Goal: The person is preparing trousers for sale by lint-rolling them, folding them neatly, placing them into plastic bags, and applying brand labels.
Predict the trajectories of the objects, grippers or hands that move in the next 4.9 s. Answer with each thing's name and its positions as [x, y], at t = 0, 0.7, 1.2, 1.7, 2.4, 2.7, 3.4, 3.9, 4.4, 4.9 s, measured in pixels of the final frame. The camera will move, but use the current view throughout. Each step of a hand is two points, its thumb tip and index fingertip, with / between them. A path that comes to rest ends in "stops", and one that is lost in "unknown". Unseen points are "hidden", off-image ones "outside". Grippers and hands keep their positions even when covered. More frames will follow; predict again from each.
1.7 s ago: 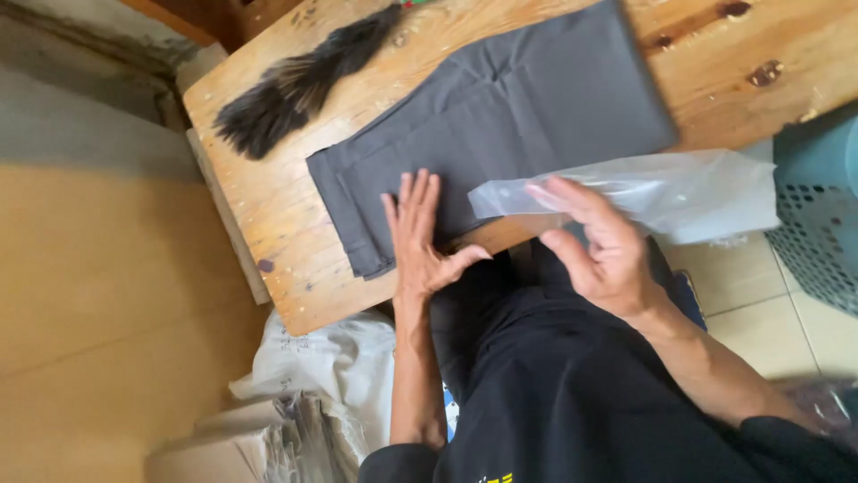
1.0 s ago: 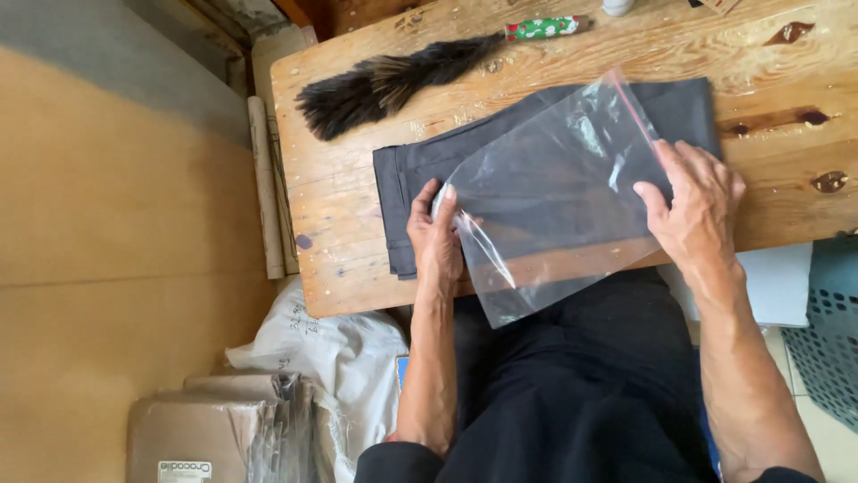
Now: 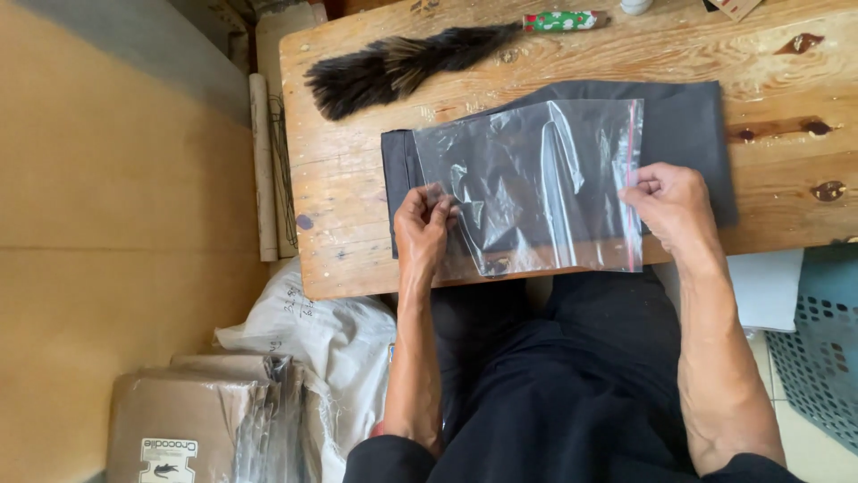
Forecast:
clear plastic bag: [531, 188] [514, 193] [482, 185] [493, 183] stops
left hand: [443, 199]/[443, 190] [401, 217]/[396, 214] [376, 205]/[356, 190] [385, 196]/[358, 185] [391, 195]/[360, 184] [392, 193]/[362, 184] [389, 197]/[358, 187] [399, 178]/[362, 164] [564, 138]/[571, 120] [567, 136]/[569, 112]
right hand: [626, 192]/[624, 185] [691, 166]/[640, 167] [574, 161]/[582, 138] [592, 169]/[578, 153] [586, 159]/[582, 142] [589, 155]/[583, 140] [591, 154]/[582, 141] [591, 155]/[586, 139] [587, 155]/[593, 123] [676, 176]/[733, 147]

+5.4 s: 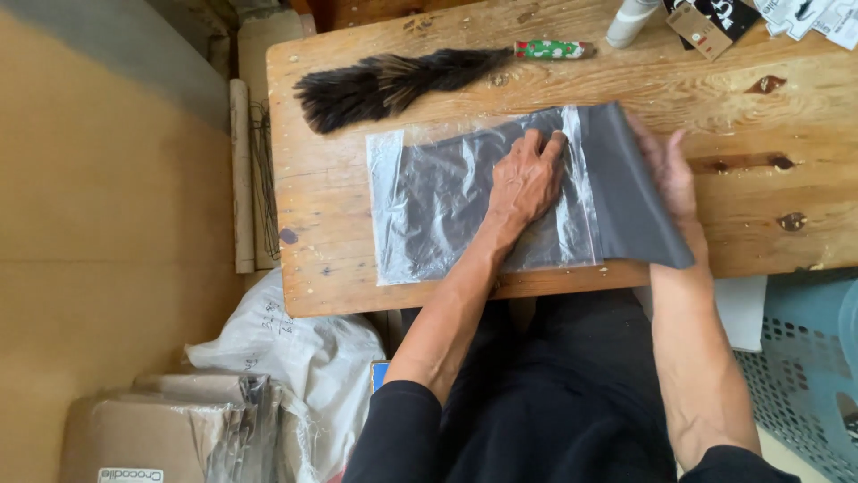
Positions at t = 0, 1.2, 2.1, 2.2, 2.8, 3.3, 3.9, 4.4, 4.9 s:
dark grey trousers: [539, 192] [477, 198] [475, 199] [472, 200] [471, 199] [474, 197] [478, 202] [611, 201] [586, 235]
clear plastic bag: [483, 196] [357, 237] [363, 244] [364, 240] [368, 238] [365, 243] [362, 241] [390, 243] [366, 242]
left hand: [556, 160]/[557, 139] [394, 175]/[390, 168] [467, 202]/[454, 209] [463, 197]/[452, 206] [460, 191]/[451, 201] [460, 196]/[450, 204] [415, 202]/[399, 174] [452, 225]/[428, 194] [409, 211]/[382, 174]
right hand: [681, 129]/[617, 112] [549, 144]/[556, 129] [537, 177]/[552, 141] [540, 176]/[553, 141] [534, 269]/[550, 227] [526, 151]/[549, 117] [475, 205]/[507, 162] [617, 159]/[646, 111] [519, 264]/[493, 204]

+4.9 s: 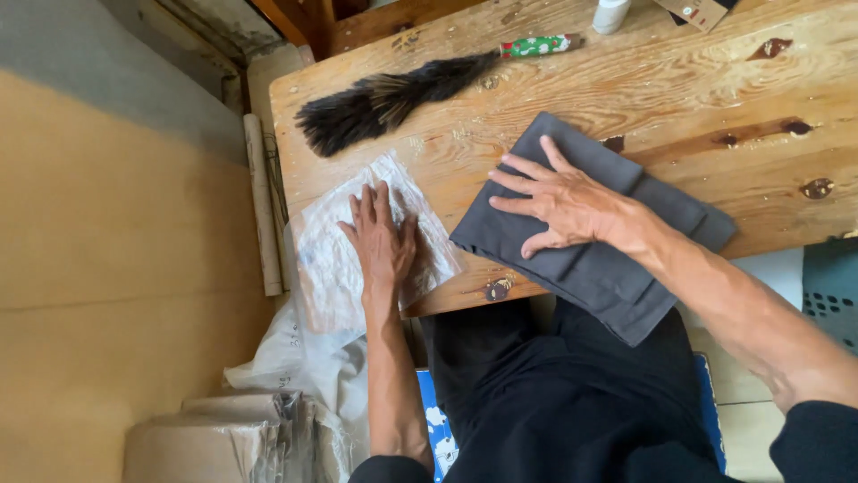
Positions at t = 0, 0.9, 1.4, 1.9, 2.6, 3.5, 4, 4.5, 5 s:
dark grey trousers: [593, 224] [597, 200] [593, 198] [595, 199] [594, 199] [593, 196] stops
clear plastic bag: [373, 252] [373, 252] [373, 252] [373, 252] [373, 252] [373, 252] [373, 252] [383, 227] [385, 227]
left hand: [413, 217]/[383, 185] [492, 166]/[483, 135] [498, 153]/[500, 137] [494, 156]/[499, 143] [495, 154]/[485, 152] [497, 149]/[477, 134] [460, 180]/[419, 151] [463, 189]/[451, 168] [478, 221]/[475, 213]
right hand: [525, 260]/[493, 203] [575, 155]/[604, 152] [579, 157]/[597, 150] [580, 170]/[601, 153] [581, 160]/[589, 149] [523, 193]/[535, 141] [520, 193]/[537, 142] [522, 195]/[534, 142] [497, 304]/[497, 269]

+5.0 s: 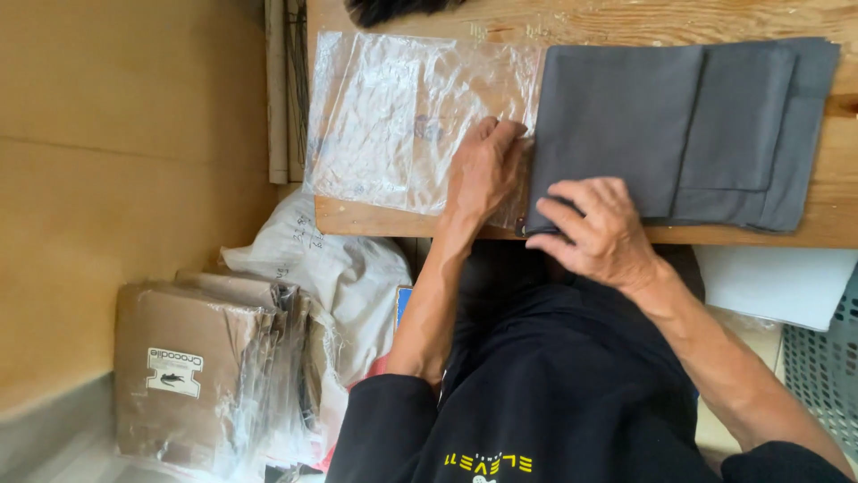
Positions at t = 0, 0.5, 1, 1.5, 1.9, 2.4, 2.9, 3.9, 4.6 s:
dark grey trousers: [678, 137] [679, 138] [711, 143] [725, 143] [679, 159] [659, 158] [641, 119] [646, 117] [633, 123]
clear plastic bag: [421, 129] [417, 132] [420, 127] [420, 123] [417, 136] [416, 137] [407, 133] [413, 128] [411, 114]
left hand: [527, 145]/[527, 135] [523, 152]/[518, 137] [528, 151]/[525, 151] [526, 142]/[521, 139] [511, 135]/[514, 126] [508, 133]/[507, 122] [521, 148]/[506, 119] [520, 187]/[518, 183] [481, 206]/[470, 198]
right hand: [528, 243]/[539, 205] [527, 237]/[527, 203] [584, 230]/[583, 207] [622, 217]/[622, 190] [577, 263]/[577, 232] [551, 265]/[548, 241] [513, 222]/[521, 185] [527, 195]/[535, 194] [530, 53]/[541, 8]

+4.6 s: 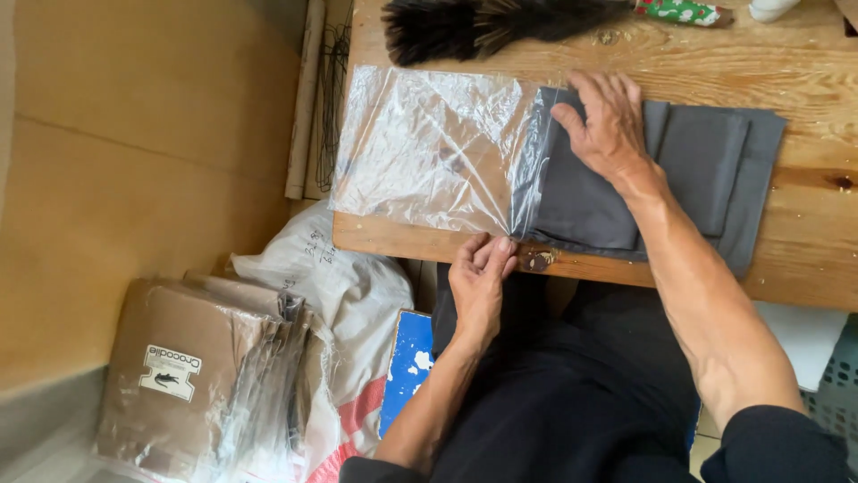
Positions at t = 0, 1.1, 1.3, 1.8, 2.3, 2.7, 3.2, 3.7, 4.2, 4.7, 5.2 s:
dark grey trousers: [646, 181] [670, 244] [679, 241] [683, 243] [672, 243] [614, 177] [608, 179] [612, 180] [614, 130] [604, 132] [601, 161]
clear plastic bag: [445, 153] [561, 162] [586, 136] [595, 88] [569, 96] [605, 24] [606, 41] [604, 53] [593, 45] [585, 45] [591, 84]
left hand: [502, 242]/[489, 233] [567, 251]/[552, 226] [564, 183]/[540, 144] [581, 153]/[587, 145] [570, 195]/[533, 164] [547, 88]/[509, 51] [537, 124]/[513, 102] [538, 133]/[518, 112] [548, 141]/[536, 118] [541, 143]/[502, 112] [570, 177]/[552, 171]
right hand: [558, 112]/[569, 74] [675, 144]/[690, 127] [698, 147]/[711, 136] [695, 154]/[705, 144] [676, 148]/[692, 138] [679, 92]/[706, 68] [647, 122]/[693, 97] [581, 311]/[601, 237] [563, 231]/[571, 182] [650, 138]/[667, 112] [700, 159]/[709, 138]

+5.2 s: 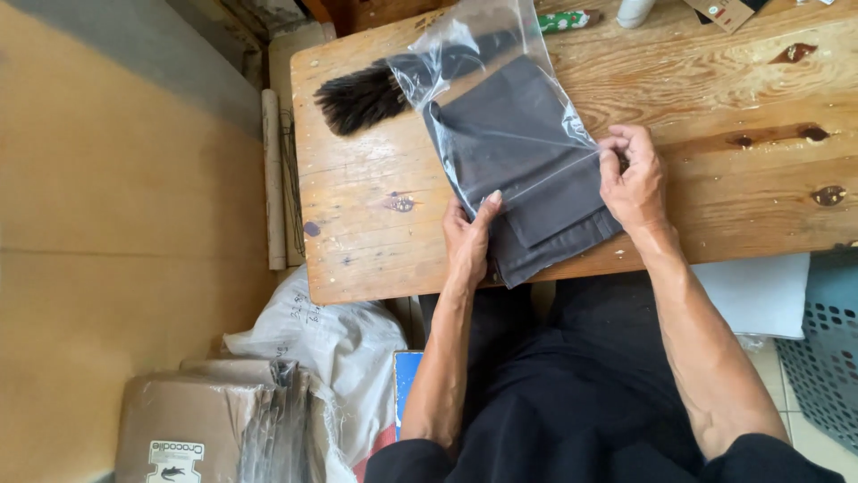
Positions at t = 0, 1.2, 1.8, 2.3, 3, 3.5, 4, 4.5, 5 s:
dark grey trousers: [526, 172] [539, 187] [520, 180] [537, 191] [513, 152] [540, 178] [550, 165] [548, 154] [548, 158]
clear plastic bag: [496, 110] [521, 168] [507, 159] [512, 155] [498, 140] [535, 168] [543, 149] [542, 141] [540, 141]
left hand: [500, 192]/[486, 190] [554, 277]/[548, 267] [493, 279]/[486, 274] [517, 276]/[512, 270] [627, 216]/[598, 180] [676, 285]/[636, 233] [551, 278]/[521, 249] [496, 265]/[500, 259] [498, 264]/[494, 256]
right hand: [609, 150]/[610, 131] [593, 234]/[600, 223] [558, 249]/[562, 244] [572, 268]/[577, 260] [569, 215]/[568, 216] [574, 238]/[576, 243] [578, 243]/[580, 241] stops

